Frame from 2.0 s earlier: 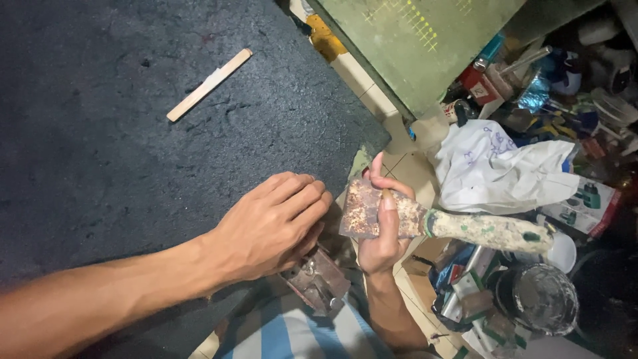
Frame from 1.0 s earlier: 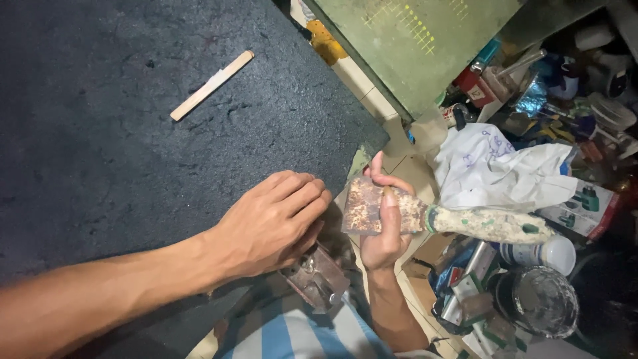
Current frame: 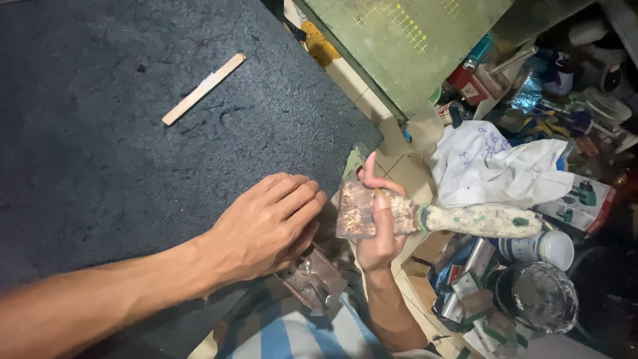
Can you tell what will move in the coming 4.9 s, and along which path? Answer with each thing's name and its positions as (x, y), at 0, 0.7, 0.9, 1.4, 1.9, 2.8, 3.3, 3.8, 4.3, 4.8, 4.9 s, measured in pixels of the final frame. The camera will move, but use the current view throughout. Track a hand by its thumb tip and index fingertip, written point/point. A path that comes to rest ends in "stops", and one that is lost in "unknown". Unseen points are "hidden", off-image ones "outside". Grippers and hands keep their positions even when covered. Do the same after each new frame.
rusty putty knife with paint-spattered green handle: (436, 218) (437, 219) (437, 218) (435, 217) (439, 218) (507, 229) (454, 223) (437, 215) (433, 214) (428, 215) (428, 213)
left hand: (317, 220)/(322, 198) (317, 220)/(321, 198) (316, 219)/(321, 198) (317, 221)/(322, 198) (318, 220)/(322, 197) (356, 245)/(345, 227) (421, 319)/(416, 314) (366, 196)/(382, 173) (364, 195)/(378, 182) (360, 193)/(374, 192) (359, 193)/(372, 186)
right hand: (380, 196)/(365, 187) (379, 199)/(363, 185) (378, 203)/(361, 185) (378, 199)/(365, 188) (380, 195)/(366, 186) (414, 198)/(418, 174) (400, 215)/(381, 203) (392, 205)/(373, 195) (389, 200)/(366, 189) (383, 196)/(362, 188) (383, 195)/(362, 187)

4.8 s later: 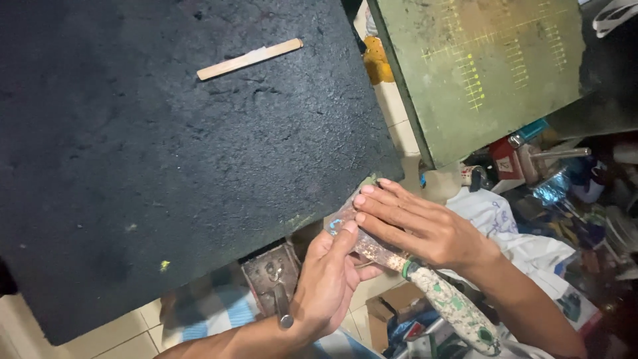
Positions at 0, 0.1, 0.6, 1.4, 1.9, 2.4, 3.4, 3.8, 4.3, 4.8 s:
rusty putty knife with paint-spattered green handle: (415, 273) (414, 272) (411, 269) (430, 271) (422, 268) (412, 274) (420, 272) (416, 275) (427, 269) (421, 272)
left hand: (355, 222)/(369, 227) (353, 222)/(370, 220) (349, 222)/(366, 213) (364, 226)/(384, 212) (356, 221)/(374, 210) (348, 221)/(368, 210) (353, 222)/(369, 216) (347, 221)/(367, 210) (355, 223)/(374, 208) (353, 223)/(368, 210)
right hand: (376, 235)/(359, 219) (377, 235)/(359, 218) (381, 234)/(358, 213) (390, 238)/(371, 218) (395, 235)/(366, 216) (379, 229)/(357, 211) (383, 233)/(365, 213) (383, 231)/(361, 213) (386, 239)/(367, 212) (389, 234)/(367, 213)

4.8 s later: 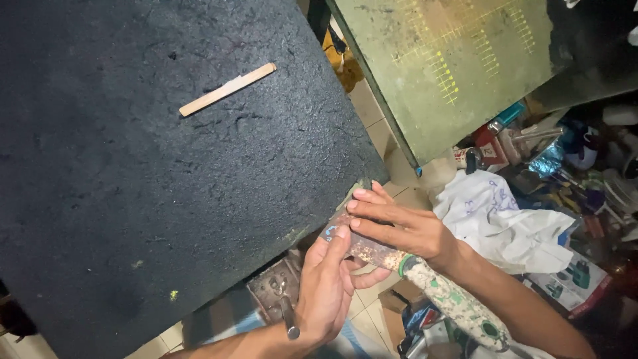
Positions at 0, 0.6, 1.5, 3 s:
rusty putty knife with paint-spattered green handle: (413, 269) (407, 273) (485, 247) (464, 236)
right hand: (378, 237)/(355, 221) (369, 234)/(351, 218) (415, 206)/(419, 184) (408, 208)/(416, 187)

